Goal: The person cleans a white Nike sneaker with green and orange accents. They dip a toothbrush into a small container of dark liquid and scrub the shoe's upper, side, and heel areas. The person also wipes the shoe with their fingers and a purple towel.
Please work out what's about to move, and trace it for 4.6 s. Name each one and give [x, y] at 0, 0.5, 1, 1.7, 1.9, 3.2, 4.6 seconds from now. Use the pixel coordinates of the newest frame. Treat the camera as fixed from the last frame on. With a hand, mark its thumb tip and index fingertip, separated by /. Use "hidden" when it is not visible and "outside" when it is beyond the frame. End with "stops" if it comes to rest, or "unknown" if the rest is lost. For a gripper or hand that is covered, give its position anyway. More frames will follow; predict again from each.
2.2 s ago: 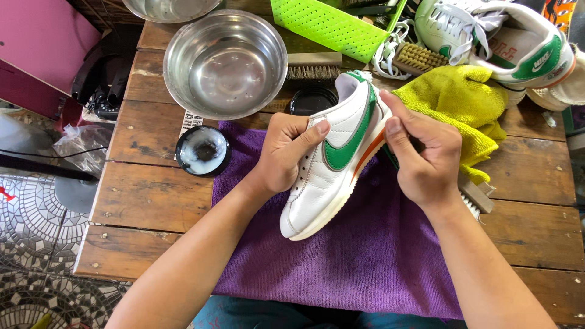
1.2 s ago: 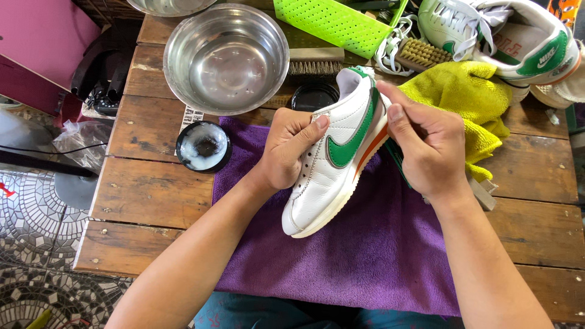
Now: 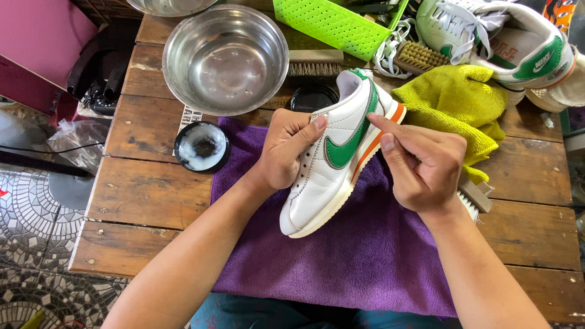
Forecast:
left hand: [323, 119]/[299, 149] [323, 119]/[299, 150] [324, 119]/[302, 151] [319, 116]/[299, 148] [317, 114]/[297, 144] [315, 115]/[294, 149] [324, 104]/[327, 128]
right hand: [383, 134]/[373, 116] [384, 145]/[366, 129] [373, 159]/[355, 145] [396, 164]/[375, 130] [394, 169]/[423, 105] [342, 194]/[352, 128] [379, 137]/[410, 77]

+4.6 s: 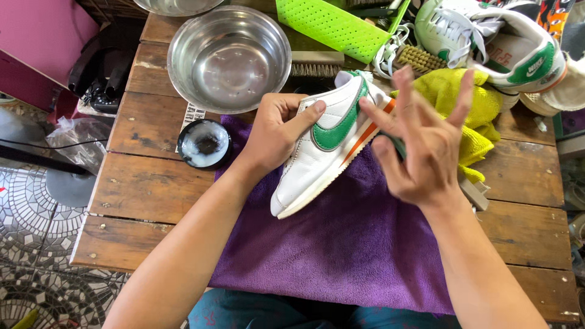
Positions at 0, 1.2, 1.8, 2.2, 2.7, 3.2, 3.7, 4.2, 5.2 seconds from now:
left hand: [325, 104]/[328, 127] [333, 113]/[306, 139] [324, 105]/[299, 132] [323, 109]/[316, 128] [321, 108]/[315, 128] [323, 108]/[316, 128] [324, 106]/[307, 134] [323, 105]/[305, 133] [324, 107]/[317, 133]
right hand: [378, 135]/[408, 78] [362, 146]/[426, 75] [374, 147]/[365, 129] [369, 143]/[357, 124] [365, 147]/[359, 135] [373, 138]/[369, 121] [380, 134]/[471, 85] [382, 161]/[447, 81] [346, 149]/[362, 117]

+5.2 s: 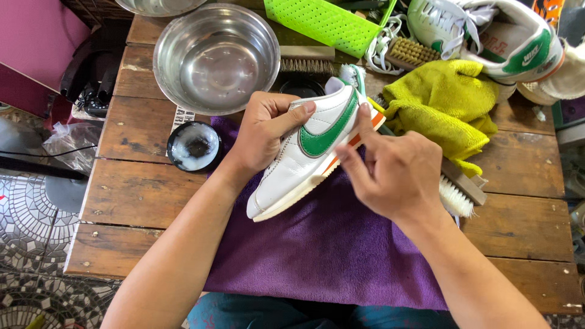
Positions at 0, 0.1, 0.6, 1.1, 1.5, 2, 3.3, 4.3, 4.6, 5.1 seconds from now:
white unlaced Nike sneaker with green swoosh: [316, 147] [316, 147] [315, 148] [314, 145] [313, 145] [317, 148] [316, 148] [324, 158] stops
left hand: [315, 105]/[309, 132] [314, 104]/[309, 130] [313, 105]/[305, 132] [314, 106]/[304, 132] [313, 105]/[296, 132] [316, 108]/[306, 134] [313, 106]/[313, 124] [334, 128]/[299, 152] [337, 127]/[306, 152] [339, 133]/[306, 154]
right hand: [338, 149]/[355, 114] [315, 198]/[328, 134] [344, 164]/[339, 146] [350, 168]/[331, 151] [318, 221]/[301, 163] [313, 209]/[296, 161] [345, 163]/[339, 127] [396, 126]/[356, 98] [374, 146]/[368, 101] [375, 128]/[375, 103]

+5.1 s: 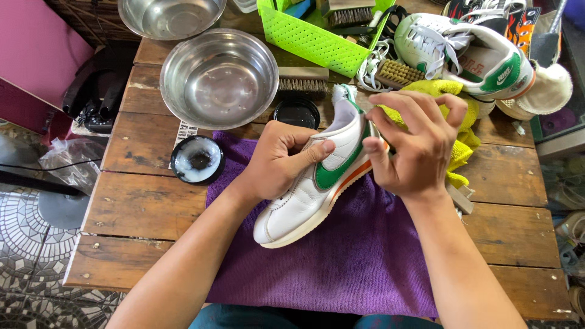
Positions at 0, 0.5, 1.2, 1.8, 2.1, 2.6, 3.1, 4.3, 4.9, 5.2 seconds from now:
white unlaced Nike sneaker with green swoosh: [319, 172] [319, 169] [314, 167] [320, 168] [330, 161] [341, 155] [342, 156] [317, 178] [317, 172] [316, 167]
left hand: [333, 145]/[303, 165] [328, 141]/[304, 163] [308, 116]/[282, 148] [311, 124]/[320, 112] [290, 128]/[297, 119] [283, 144]/[284, 142] [279, 160]/[276, 163] [305, 124]/[283, 145] [313, 120]/[284, 149] [304, 119]/[286, 155]
right hand: [366, 140]/[366, 118] [368, 149]/[360, 124] [357, 186]/[349, 127] [207, 94]/[227, 123] [165, 163]/[206, 154] [166, 177]/[209, 164] [197, 177]/[209, 159] [206, 144]/[180, 141] [395, 156]/[420, 131] [371, 161]/[392, 132]

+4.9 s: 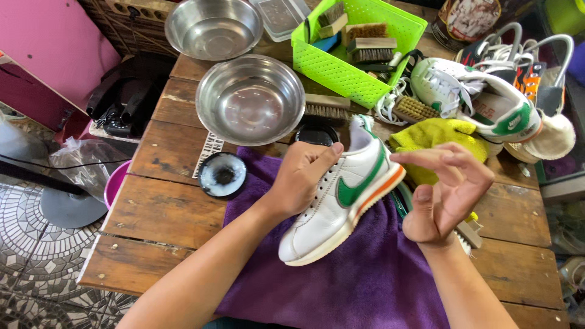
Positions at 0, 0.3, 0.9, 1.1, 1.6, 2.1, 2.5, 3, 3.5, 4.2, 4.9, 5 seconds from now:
left hand: [340, 145]/[310, 169] [331, 143]/[313, 175] [331, 143]/[311, 179] [332, 144]/[313, 180] [337, 146]/[310, 176] [335, 145]/[308, 174] [338, 146]/[349, 181] [337, 143]/[311, 174] [338, 148]/[317, 178] [332, 142]/[308, 171] stops
right hand: [420, 185]/[444, 164] [395, 187]/[416, 162] [367, 201]/[386, 173] [366, 197]/[388, 168] [369, 197]/[397, 165] [364, 208]/[401, 169] [345, 240]/[389, 185] [365, 221]/[425, 150] [342, 255]/[396, 175] [369, 191]/[410, 135] [367, 205]/[373, 159] [358, 209]/[352, 155]

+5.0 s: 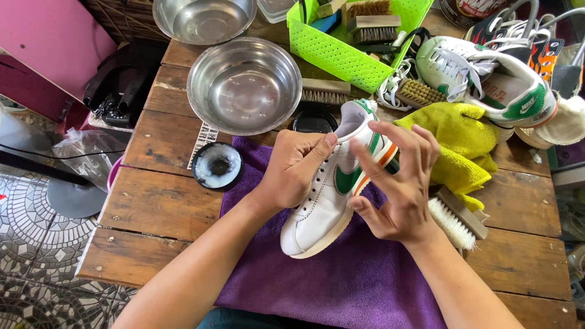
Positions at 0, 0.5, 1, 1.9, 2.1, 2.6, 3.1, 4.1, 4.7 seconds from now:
right hand: [355, 201]/[350, 144] [358, 222]/[331, 169] [370, 184]/[352, 142] [367, 182]/[356, 141] [348, 238]/[345, 176] [368, 165]/[362, 130] [333, 239]/[310, 176] [349, 224]/[322, 175] [340, 243]/[318, 190]

